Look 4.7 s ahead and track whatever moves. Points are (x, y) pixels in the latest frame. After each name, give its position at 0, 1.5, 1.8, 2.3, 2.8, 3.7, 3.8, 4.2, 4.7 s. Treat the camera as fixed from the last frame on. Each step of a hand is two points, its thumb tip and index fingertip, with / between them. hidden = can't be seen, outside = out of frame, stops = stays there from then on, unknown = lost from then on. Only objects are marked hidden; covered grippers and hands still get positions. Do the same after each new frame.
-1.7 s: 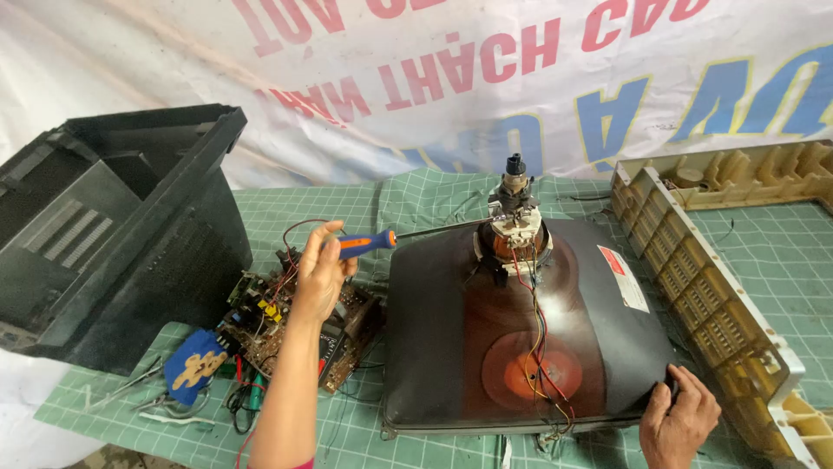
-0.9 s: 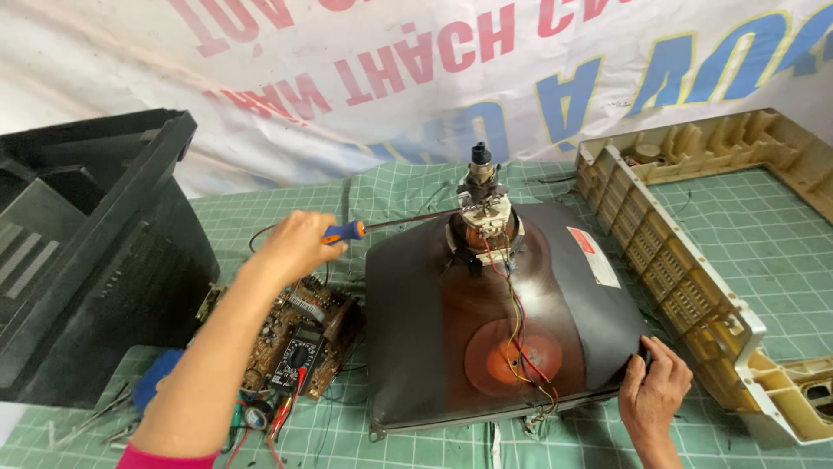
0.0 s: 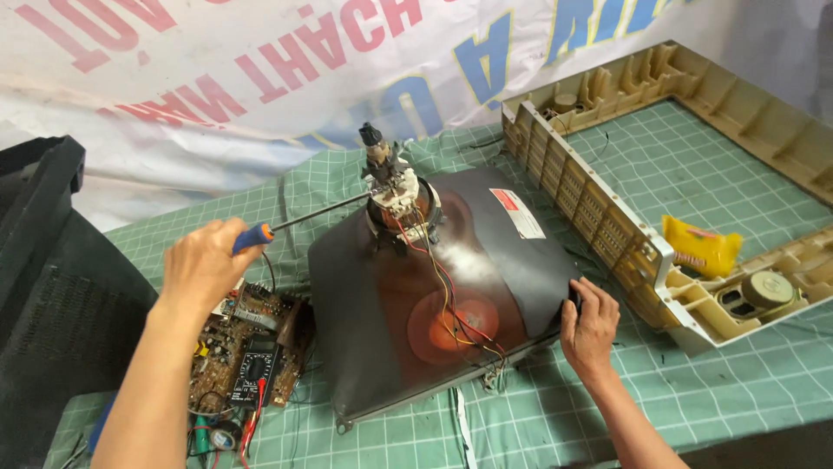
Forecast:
screwdriver with blue and orange handle: (264, 233) (280, 234) (278, 232) (282, 235) (285, 237) (305, 236) (302, 235) (300, 228) (305, 225)
left hand: (257, 243)/(241, 245) (265, 234)/(259, 231) (271, 239)/(261, 236) (261, 230)/(258, 232) (266, 235)/(261, 226) (294, 241)/(280, 235) (304, 238)/(281, 230) (267, 228)/(275, 216) (294, 224)/(289, 228)

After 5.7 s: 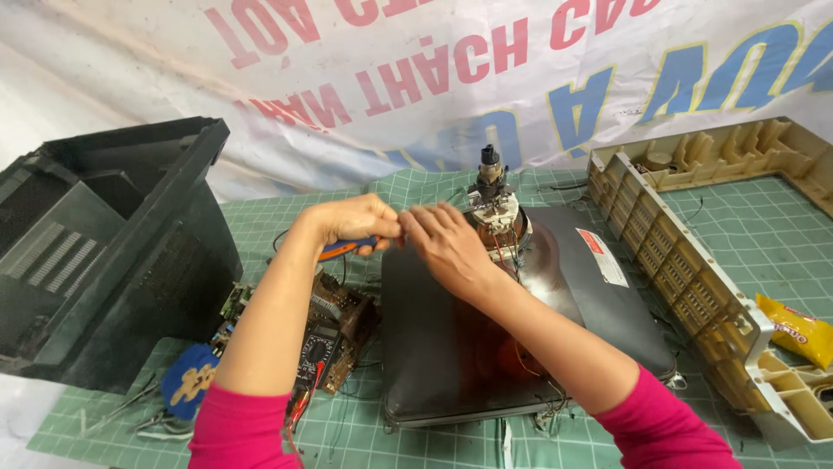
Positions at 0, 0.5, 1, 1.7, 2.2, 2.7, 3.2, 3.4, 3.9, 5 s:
left hand: (401, 233)/(398, 245) (356, 236)/(335, 225) (374, 245)/(342, 265) (380, 249)/(362, 252) (380, 246)/(355, 226) (386, 235)/(357, 255) (382, 246)/(355, 218) (379, 243)/(352, 234) (383, 246)/(354, 221) (383, 248)/(357, 234)

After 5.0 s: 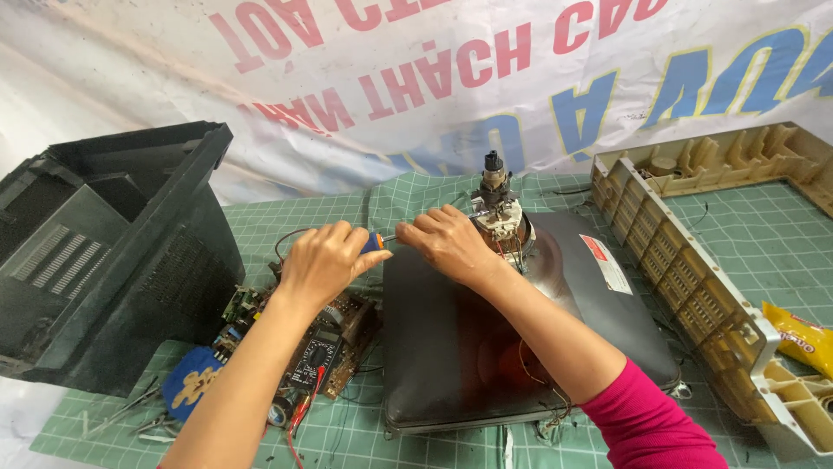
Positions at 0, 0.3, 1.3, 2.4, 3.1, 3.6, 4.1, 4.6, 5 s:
left hand: (384, 254)/(358, 240) (382, 238)/(365, 272) (379, 251)/(369, 268) (389, 234)/(368, 239) (378, 243)/(372, 256) (377, 253)/(356, 233) (379, 237)/(367, 269) (378, 243)/(362, 220) (384, 246)/(371, 241)

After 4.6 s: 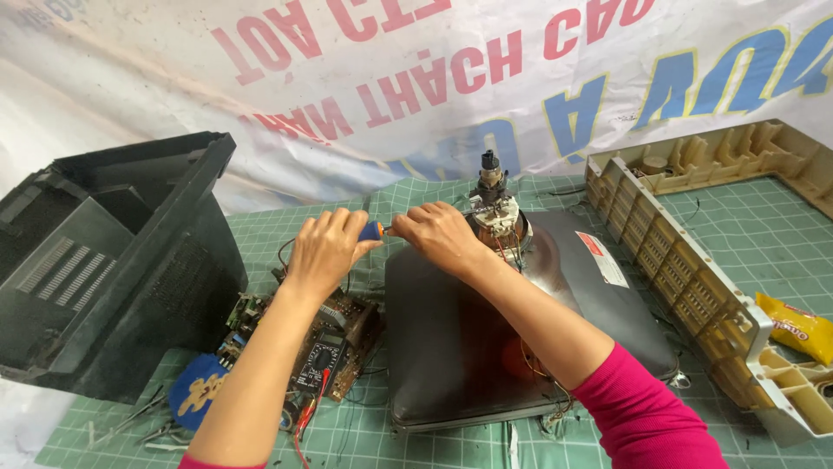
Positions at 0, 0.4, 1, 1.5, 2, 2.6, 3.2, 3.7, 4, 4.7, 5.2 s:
left hand: (376, 242)/(359, 219) (382, 243)/(369, 239) (380, 244)/(360, 228) (382, 227)/(363, 262) (391, 247)/(367, 237) (387, 237)/(375, 246) (373, 250)/(365, 237) (379, 236)/(366, 267) (375, 250)/(356, 233) (379, 249)/(373, 255) (320, 248)/(317, 228)
right hand: (392, 227)/(405, 226) (395, 227)/(410, 228) (397, 229)/(411, 231) (395, 232)/(408, 232) (394, 234)/(409, 232) (401, 229)/(417, 231) (400, 226)/(414, 227) (400, 237)/(411, 234) (401, 229)/(409, 225) (426, 224)/(425, 219) (426, 223)/(421, 215)

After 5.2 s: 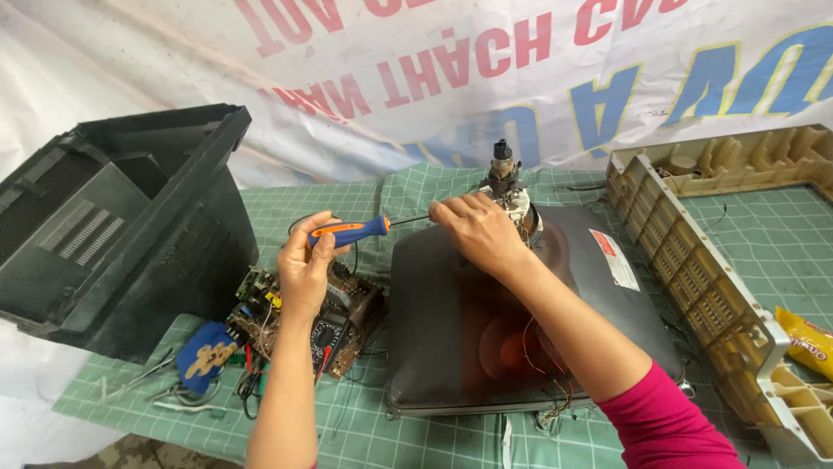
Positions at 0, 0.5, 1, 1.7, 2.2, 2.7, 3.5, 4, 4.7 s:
left hand: (329, 232)/(328, 212) (341, 243)/(343, 230) (331, 219)/(345, 249) (342, 237)/(352, 247) (337, 252)/(340, 240) (334, 228)/(353, 241) (332, 231)/(351, 236) (343, 247)/(348, 239) (342, 257)/(344, 242)
right hand: (438, 215)/(434, 206) (597, 308)/(596, 291) (650, 371)/(650, 362) (687, 397)/(691, 391) (686, 402)/(689, 396) (675, 402)/(670, 394) (676, 407)/(677, 402) (681, 411)/(681, 407) (671, 406)/(668, 397)

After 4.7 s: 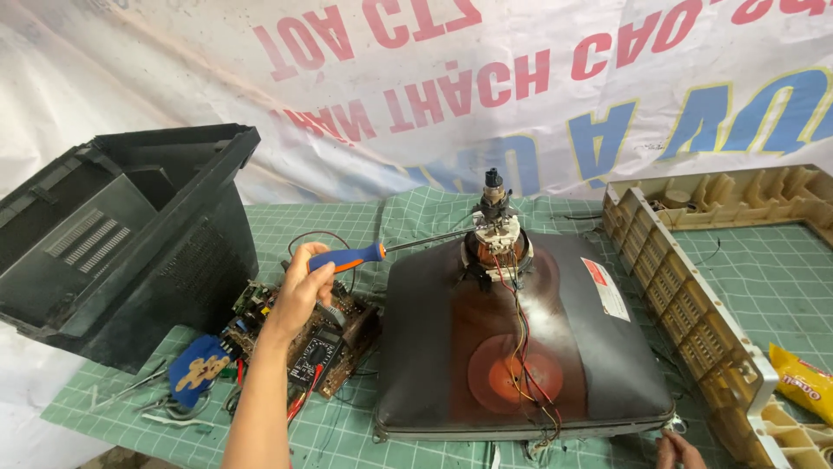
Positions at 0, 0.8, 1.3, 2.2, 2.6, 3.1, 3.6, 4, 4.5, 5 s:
screwdriver with blue and orange handle: (379, 251) (382, 248) (380, 241) (388, 234) (385, 233) (373, 244) (370, 240) (377, 245) stops
left hand: (330, 267)/(333, 253) (327, 251)/(334, 248) (330, 243)/(338, 246) (329, 233)/(340, 233) (332, 233)/(338, 229) (332, 244)/(332, 240) (329, 244)/(322, 236) (332, 260)/(331, 246) (330, 255)/(332, 252) (328, 239)/(334, 253)
right hand: (663, 437)/(660, 429) (671, 439)/(670, 433) (671, 438)/(669, 432) (667, 436)/(669, 427) (667, 435)/(669, 423) (618, 443)/(610, 427) unknown

